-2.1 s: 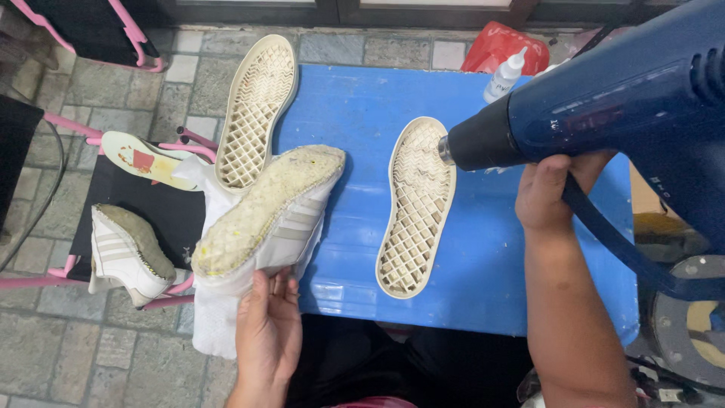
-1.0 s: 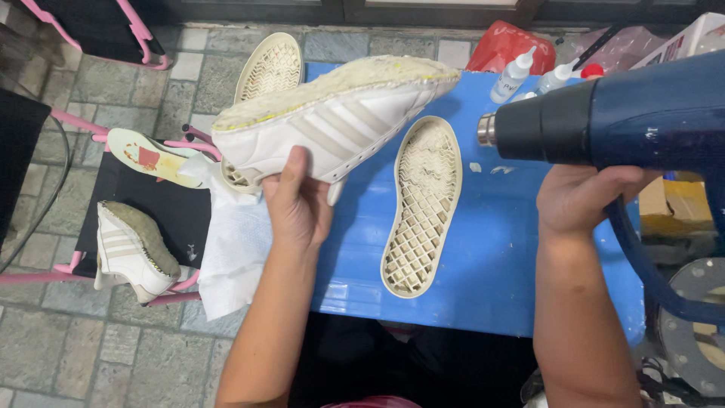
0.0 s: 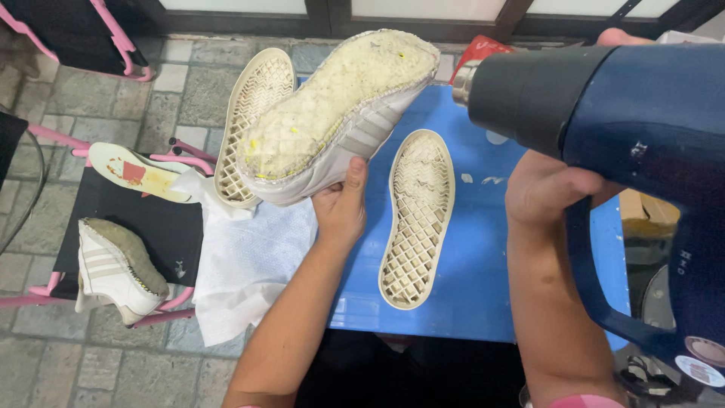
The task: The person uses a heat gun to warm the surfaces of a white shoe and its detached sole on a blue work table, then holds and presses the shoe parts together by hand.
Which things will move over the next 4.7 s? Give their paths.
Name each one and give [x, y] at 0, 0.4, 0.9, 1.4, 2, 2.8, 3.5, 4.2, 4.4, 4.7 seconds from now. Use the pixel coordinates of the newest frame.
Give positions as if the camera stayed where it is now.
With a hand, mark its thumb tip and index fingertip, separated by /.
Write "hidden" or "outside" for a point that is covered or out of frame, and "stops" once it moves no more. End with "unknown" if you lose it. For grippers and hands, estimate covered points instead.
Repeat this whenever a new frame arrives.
white sneaker upper without sole: [338, 119] [335, 117] [311, 121] [324, 118] [334, 103] [316, 122] [327, 108] [318, 63] [329, 72] [345, 73]
dark blue heat gun: [640, 119] [610, 98] [654, 62] [628, 63] [649, 64] [649, 64] [625, 67] [658, 80] [651, 79] [630, 101]
left hand: [359, 164]/[352, 144] [369, 172]/[363, 153] [331, 167]/[297, 138] [356, 161]/[357, 149] [341, 126]/[351, 100] [292, 123]/[324, 97] [308, 126]/[336, 93] [399, 100]/[380, 64] [399, 107]/[377, 70] [397, 114]/[373, 70]
right hand: [586, 197]/[613, 67] [550, 165]/[563, 65] [622, 138]/[704, 61] [636, 156]/[673, 38] [686, 161]/[654, 24] [692, 151]/[646, 35] [595, 150]/[645, 66] [706, 194]/[713, 7] [688, 199]/[655, 35] [678, 217]/[610, 41]

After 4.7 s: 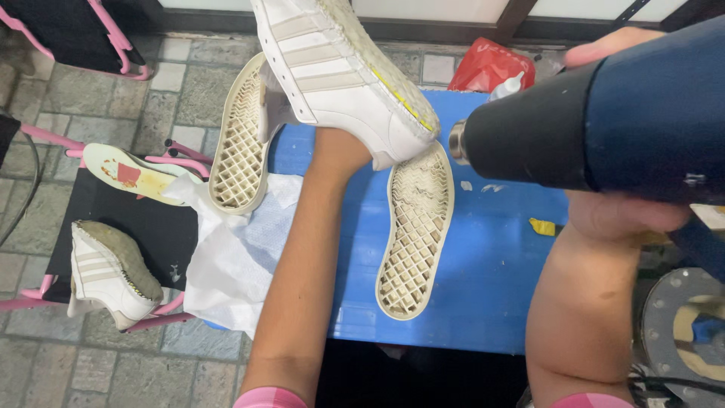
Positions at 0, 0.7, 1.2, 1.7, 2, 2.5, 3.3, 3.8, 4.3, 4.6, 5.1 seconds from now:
white sneaker upper without sole: [346, 79] [355, 101] [373, 160] [366, 152] [349, 197] [310, 120] [339, 203] [333, 207] [334, 212] [328, 214] [328, 220]
dark blue heat gun: [634, 122] [637, 133] [682, 102] [626, 123] [652, 77] [682, 61] [684, 142] [708, 170] [689, 190] [678, 196] [660, 192]
left hand: [397, 121]/[375, 77] [381, 148]/[372, 93] [365, 186]/[356, 121] [333, 155]/[332, 103] [275, 159]/[288, 115] [250, 116]/[289, 84] [282, 199]/[333, 167] [269, 211]/[316, 180] [271, 212]/[327, 183] [267, 218]/[322, 186] [293, 227]/[343, 186]
right hand: [683, 245]/[615, 59] [671, 261]/[578, 99] [698, 228]/[687, 58] [673, 240]/[554, 97] [646, 170]/[605, 57] [702, 112]/[644, 45] [631, 200]/[674, 127] [640, 214]/[668, 140] [649, 242]/[621, 149] [620, 240]/[639, 160] [603, 247]/[624, 157]

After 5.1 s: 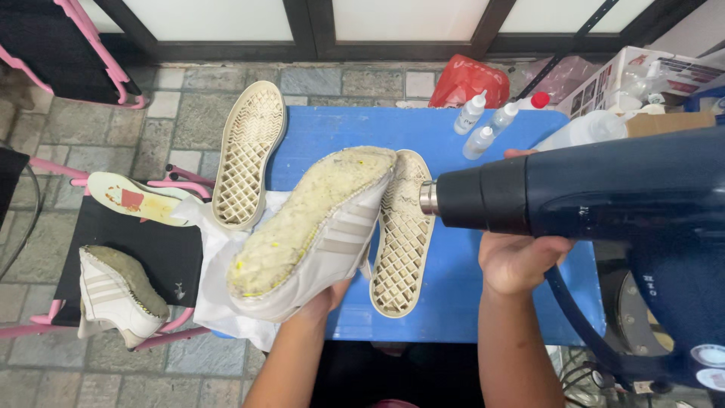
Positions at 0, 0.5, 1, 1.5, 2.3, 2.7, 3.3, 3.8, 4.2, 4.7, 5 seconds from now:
white sneaker upper without sole: [313, 232] [345, 205] [332, 174] [351, 205] [323, 305] [279, 240] [326, 210] [344, 191] [351, 220] [327, 279] [296, 226]
dark blue heat gun: [606, 190] [607, 207] [624, 241] [598, 227] [590, 144] [613, 165] [595, 183] [619, 221] [598, 193] [594, 136] [608, 144]
left hand: [279, 241]/[326, 199] [348, 209]/[353, 177] [379, 217]/[356, 171] [373, 256]/[373, 204] [310, 295]/[324, 233] [249, 239]/[297, 203] [327, 211]/[339, 192] [363, 201]/[355, 158] [370, 273]/[367, 208] [310, 291]/[330, 234] [269, 229]/[315, 190]
right hand: [560, 243]/[576, 161] [565, 259]/[570, 172] [624, 308]/[644, 201] [570, 296]/[623, 183] [548, 206]/[559, 133] [595, 223]/[546, 144] [591, 242]/[542, 163] [642, 298]/[604, 176] [591, 258]/[574, 160] [556, 190]/[606, 140] [587, 197]/[604, 133]

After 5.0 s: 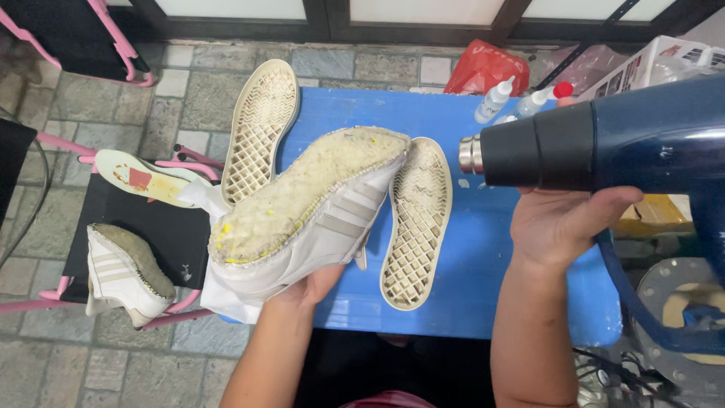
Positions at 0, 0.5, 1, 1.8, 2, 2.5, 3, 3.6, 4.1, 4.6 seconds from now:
white sneaker upper without sole: [308, 213] [325, 201] [355, 168] [355, 245] [342, 222] [309, 188] [309, 188] [324, 180] [369, 143] [366, 140]
dark blue heat gun: [646, 138] [628, 161] [636, 202] [636, 128] [634, 134] [646, 142] [654, 128] [651, 169] [647, 208] [630, 223]
left hand: [282, 215]/[329, 177] [306, 207]/[342, 169] [351, 164]/[359, 136] [349, 266]/[352, 192] [299, 212]/[329, 170] [250, 197]/[317, 154] [239, 196]/[293, 162] [296, 187]/[344, 154] [393, 166]/[375, 127] [389, 164]/[370, 123]
right hand: [620, 194]/[640, 126] [596, 223]/[579, 136] [654, 280]/[604, 155] [593, 193]/[650, 137] [613, 193]/[652, 133] [609, 198]/[646, 131] [656, 191]/[588, 125] [673, 240]/[604, 142] [690, 292]/[640, 166] [632, 288]/[602, 181]

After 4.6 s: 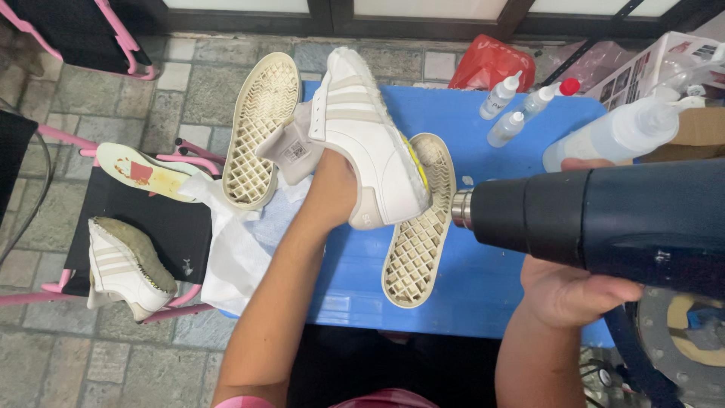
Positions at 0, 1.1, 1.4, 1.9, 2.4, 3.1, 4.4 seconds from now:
white sneaker upper without sole: [367, 138] [372, 178] [369, 197] [325, 237] [301, 183] [337, 154] [308, 190]
dark blue heat gun: [634, 224] [611, 206] [629, 184] [643, 144] [659, 158] [610, 188] [642, 131]
left hand: [390, 162]/[371, 121] [385, 219]/[385, 145] [375, 234]/[373, 160] [279, 224]/[318, 181] [267, 182]/[320, 152] [315, 157]/[340, 129] [256, 191]/[306, 158]
right hand: [635, 291]/[606, 182] [594, 286]/[567, 176] [592, 245]/[595, 152] [618, 192]/[636, 131] [656, 223]/[619, 129] [611, 259]/[559, 156] [642, 197]/[568, 137]

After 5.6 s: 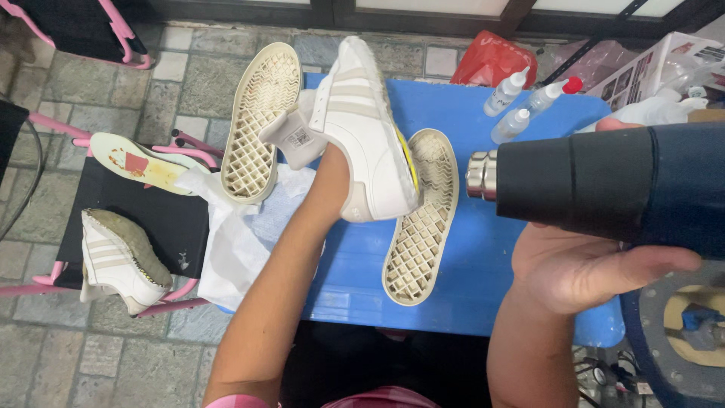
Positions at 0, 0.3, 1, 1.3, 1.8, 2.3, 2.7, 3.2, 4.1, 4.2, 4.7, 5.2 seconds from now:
white sneaker upper without sole: [367, 134] [382, 192] [316, 211] [324, 176] [352, 137] [375, 174] [342, 244] [313, 201] [375, 223] [361, 254] [298, 201] [336, 176]
dark blue heat gun: [657, 187] [641, 165] [638, 145] [647, 157] [648, 199] [640, 187] [637, 151] [632, 163] [637, 152] [622, 140] [630, 144] [618, 204]
left hand: [369, 143]/[365, 111] [387, 242]/[386, 167] [276, 204]/[309, 167] [302, 181]/[330, 151] [331, 123]/[356, 98] [386, 187]/[369, 128] [323, 228]/[335, 178] [283, 201]/[320, 171] [387, 249]/[387, 172] [378, 262]/[381, 183] [282, 216]/[313, 171] [315, 171]/[333, 150]
right hand: [679, 271]/[613, 154] [642, 233]/[597, 132] [617, 201]/[622, 135] [636, 215]/[574, 132] [637, 267]/[614, 165] [625, 250]/[587, 157] [611, 202]/[615, 136] [609, 210]/[587, 137] [611, 211]/[609, 149] [581, 186]/[632, 145] [604, 191]/[617, 141] [609, 265]/[580, 173]

